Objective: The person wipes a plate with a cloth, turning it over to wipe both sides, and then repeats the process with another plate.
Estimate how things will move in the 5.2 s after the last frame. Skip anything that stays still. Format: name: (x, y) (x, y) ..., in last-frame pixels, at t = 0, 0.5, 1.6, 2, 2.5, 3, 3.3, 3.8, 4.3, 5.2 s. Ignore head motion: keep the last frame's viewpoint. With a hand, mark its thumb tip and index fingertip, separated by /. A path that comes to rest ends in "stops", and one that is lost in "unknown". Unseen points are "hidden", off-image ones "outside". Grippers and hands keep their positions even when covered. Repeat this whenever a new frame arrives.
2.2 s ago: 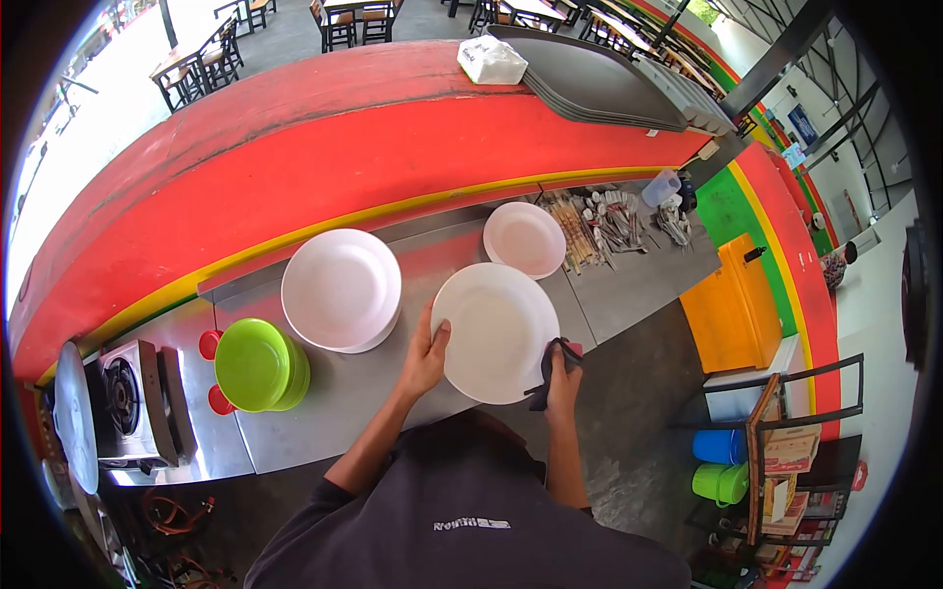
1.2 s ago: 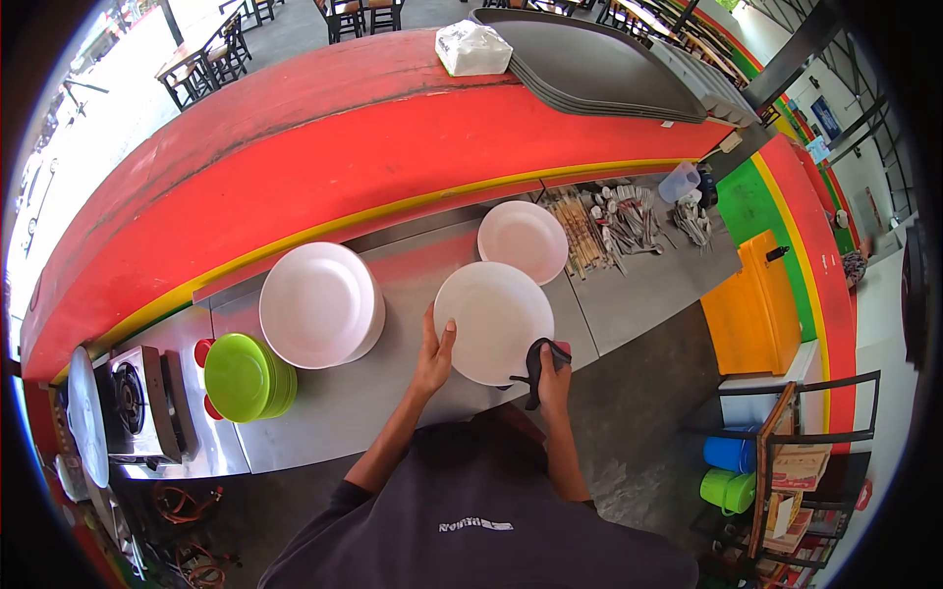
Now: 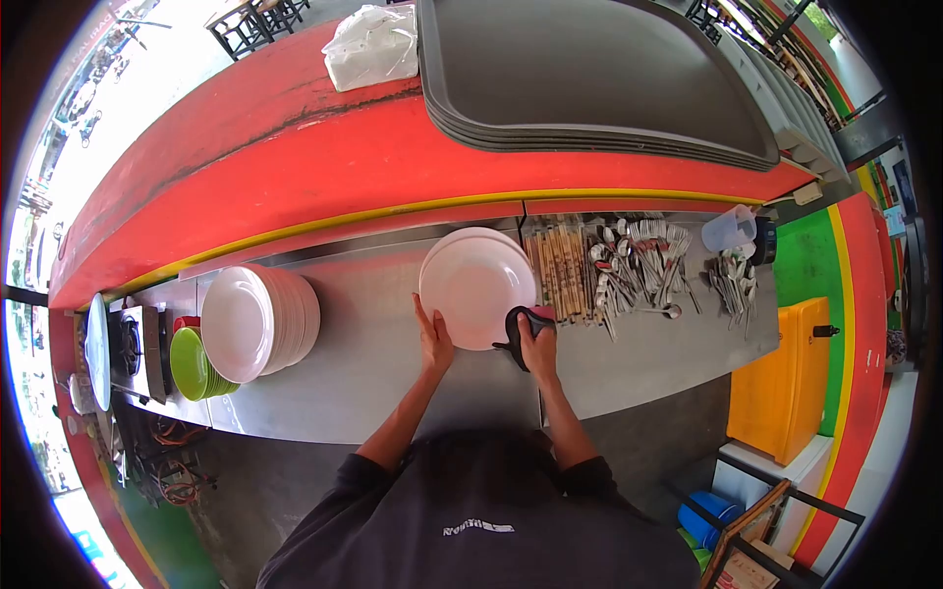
white plate: (237, 324) (237, 324) (237, 324) (237, 325) (235, 334) (217, 374) (238, 389) (226, 388) (244, 403) (243, 401)
black and pink cloth: (523, 331) (527, 342) (313, 344) (275, 351) (265, 362) (253, 407) (232, 394) (259, 402) (241, 390) (268, 400)
left hand: (437, 311)/(414, 292) (435, 308)/(415, 293) (189, 402)/(192, 363) (202, 356)/(195, 344) (213, 368)/(194, 352) (177, 400)/(182, 380) (189, 403)/(200, 384) (178, 401)/(190, 384) (191, 405)/(204, 387) (193, 405)/(205, 388)
right hand: (521, 315)/(525, 323) (529, 333)/(533, 354) (310, 353)/(320, 321) (264, 348)/(272, 322) (257, 360)/(265, 333) (247, 410)/(249, 388) (233, 441)/(232, 418) (245, 433)/(256, 418) (226, 407)/(234, 395) (249, 417)/(261, 407)

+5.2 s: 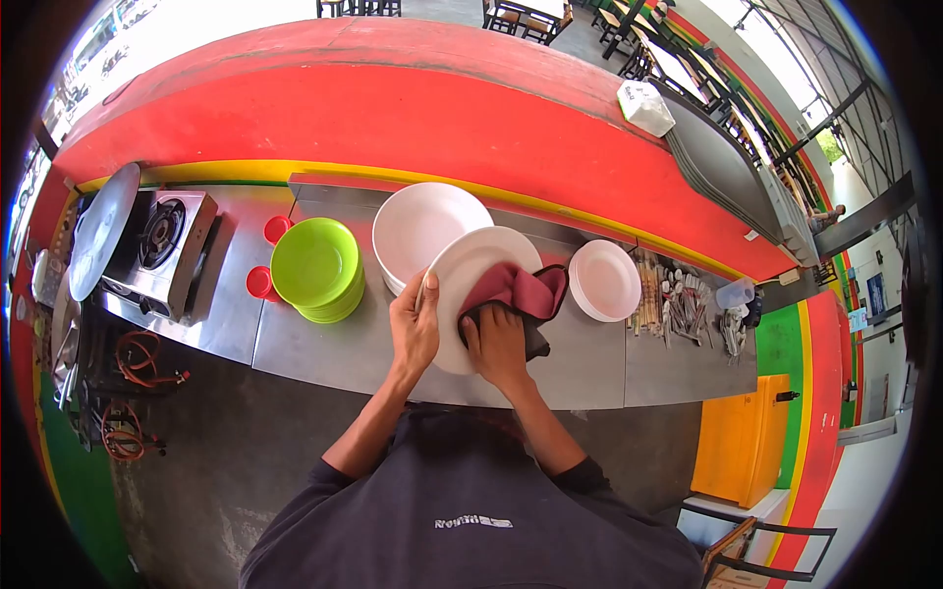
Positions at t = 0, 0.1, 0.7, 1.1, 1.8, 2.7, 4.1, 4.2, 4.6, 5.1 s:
white plate: (482, 297) (479, 290) (510, 311) (519, 314) (519, 312) (514, 313) (505, 317) (501, 319) (493, 327) (504, 293)
black and pink cloth: (513, 303) (505, 315) (527, 310) (501, 325) (501, 327) (495, 327) (528, 327) (529, 330) (530, 319) (515, 331)
left hand: (433, 277)/(439, 269) (429, 273)/(436, 265) (461, 287)/(466, 278) (466, 286)/(475, 284) (471, 282)/(478, 276) (469, 280)/(473, 273) (466, 278)/(470, 273) (469, 277)/(474, 275) (475, 286)/(478, 278) (439, 280)/(448, 279)
right hand: (465, 322)/(478, 316) (460, 343)/(470, 336) (479, 321)/(488, 319) (455, 356)/(458, 342) (458, 356)/(459, 343) (456, 355)/(456, 336) (534, 308)/(548, 294) (533, 310)/(548, 294) (529, 305)/(544, 282) (536, 309)/(541, 306)

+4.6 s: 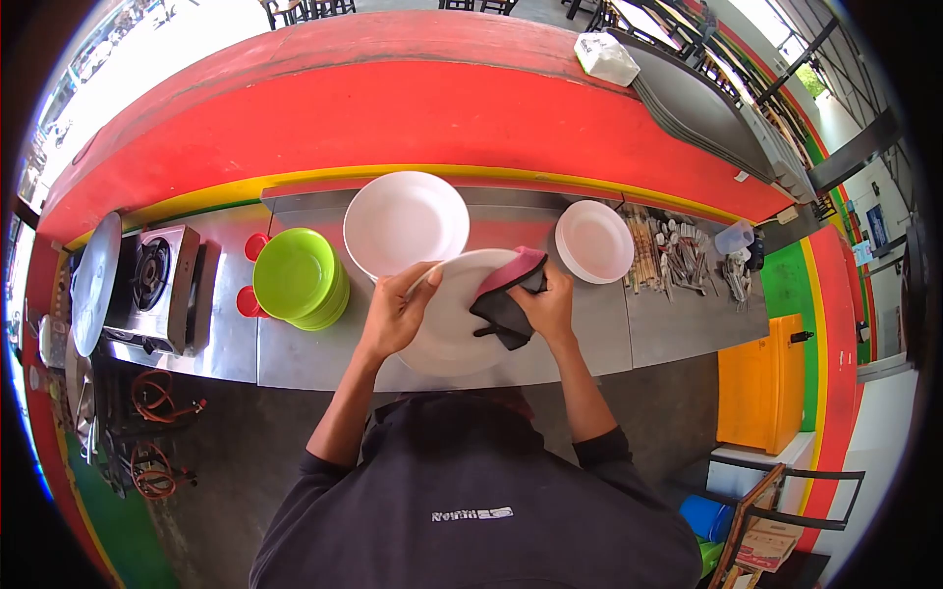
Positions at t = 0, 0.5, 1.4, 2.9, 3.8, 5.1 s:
white plate: (464, 312) (475, 274) (465, 310) (483, 286) (467, 296) (453, 301)
black and pink cloth: (508, 296) (499, 309) (506, 312) (503, 323) (498, 315) (521, 310)
left hand: (439, 273)/(443, 264) (403, 272)/(416, 269) (422, 271)/(424, 275) (410, 285)/(423, 292) (396, 274)/(401, 261) (384, 266)/(402, 262)
right hand: (506, 282)/(518, 256) (516, 284)/(522, 280) (508, 292)/(525, 266) (521, 302)/(530, 295) (507, 291)/(514, 281) (538, 290)/(539, 276)

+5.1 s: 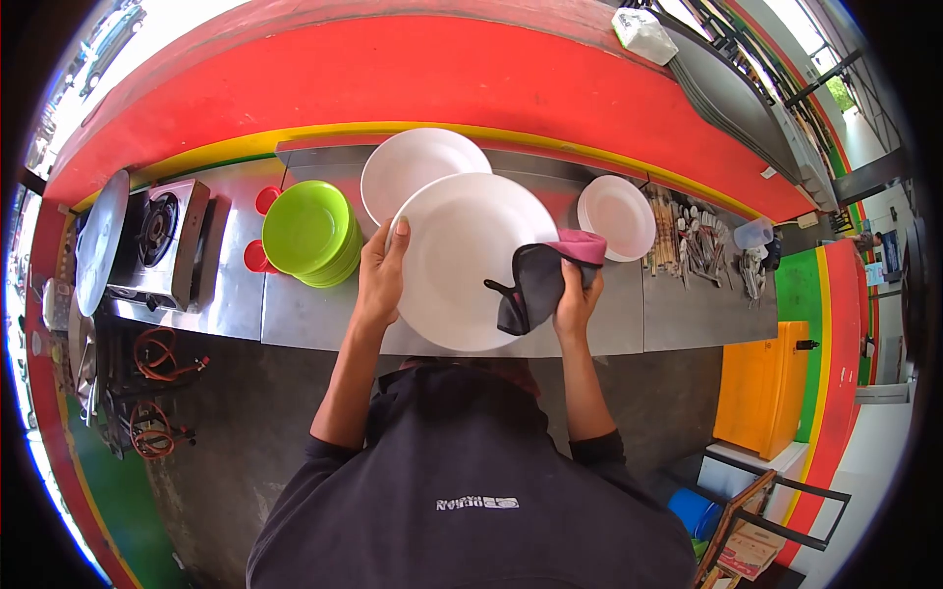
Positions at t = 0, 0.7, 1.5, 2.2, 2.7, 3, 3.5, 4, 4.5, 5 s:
white plate: (474, 262) (499, 268) (491, 250) (463, 306) (479, 234) (466, 264) (449, 300) (469, 243) (471, 271) (470, 280)
black and pink cloth: (544, 278) (560, 269) (549, 278) (505, 293) (523, 284) (514, 295) (492, 284) (514, 283) (488, 261) (497, 260)
left hand: (404, 220)/(423, 217) (439, 250)/(443, 265) (394, 234)/(418, 271) (466, 254)/(455, 271) (371, 219)/(406, 227) (394, 212)/(413, 230) (441, 249)/(437, 264) (383, 253)/(408, 247) (433, 243)/(435, 274) (441, 247)/(440, 277)
right hand: (563, 259)/(565, 244) (587, 249)/(581, 237) (584, 244)/(563, 242) (505, 267)/(508, 250) (567, 251)/(551, 247) (539, 254)/(525, 256) (486, 263)/(490, 251) (548, 252)/(533, 245) (460, 283)/(476, 242) (486, 250)/(495, 205)

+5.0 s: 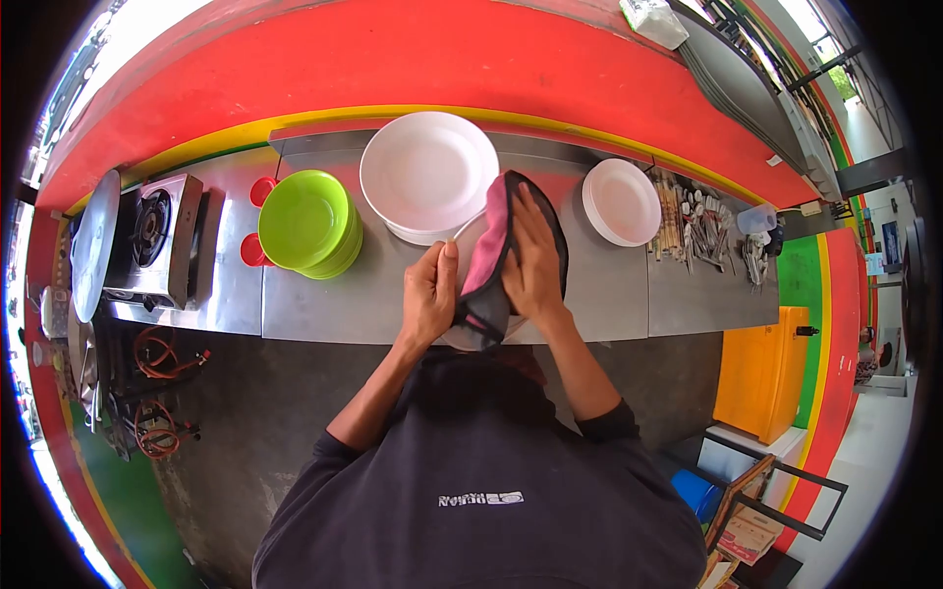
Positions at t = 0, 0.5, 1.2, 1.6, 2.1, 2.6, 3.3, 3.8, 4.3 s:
white plate: (479, 272) (515, 251) (577, 270) (616, 237) (624, 221) (623, 201) stops
black and pink cloth: (508, 253) (522, 312) (630, 309) (650, 284) (659, 256) (649, 255) (567, 248) (495, 226) (487, 235)
left hand: (449, 241)/(448, 272) (431, 248)/(435, 274) (543, 237)/(540, 215) (592, 213)/(587, 196) (601, 203)/(588, 188) (602, 206)/(590, 192) (453, 249)/(424, 245) (388, 198)/(352, 190) (402, 209)/(356, 186)
right hand: (497, 243)/(505, 196) (551, 267)/(525, 257) (634, 287)/(632, 278) (657, 268)/(652, 261) (663, 241)/(658, 238) (660, 240)/(656, 238) (581, 225)/(572, 224) (505, 196)/(501, 193) (492, 207)/(493, 198)

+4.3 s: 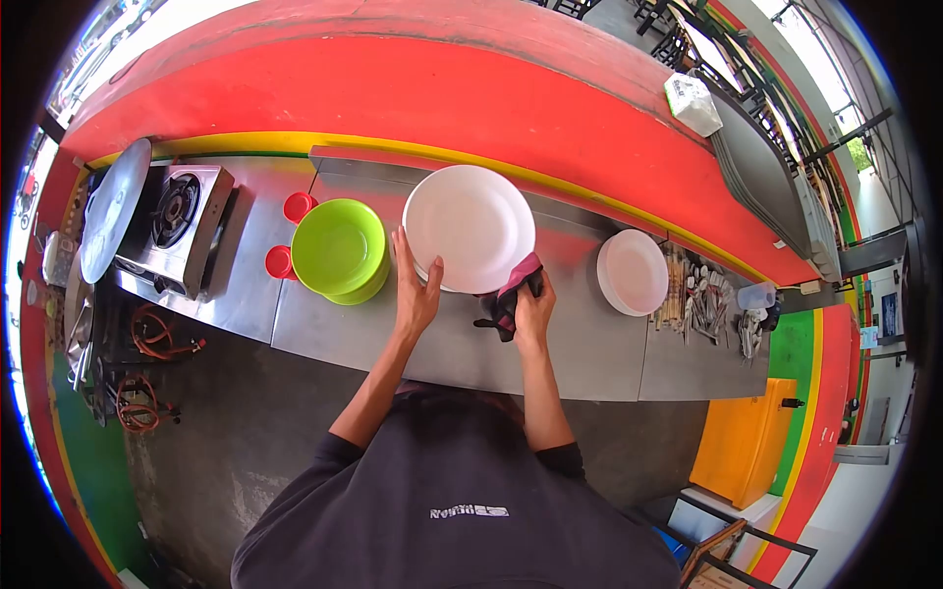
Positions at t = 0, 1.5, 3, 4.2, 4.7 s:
white plate: (469, 228) (545, 320) (548, 376) (559, 370) (561, 368)
black and pink cloth: (511, 296) (565, 363) (580, 408) (587, 405) (605, 406)
left hand: (439, 260)/(399, 229) (508, 306)/(516, 299) (531, 399)/(528, 376) (537, 403)/(547, 381) (531, 394)/(541, 373)
right hand: (520, 271)/(522, 262) (539, 407)/(539, 372) (572, 438)/(564, 428) (576, 436)/(570, 423) (582, 444)/(591, 413)

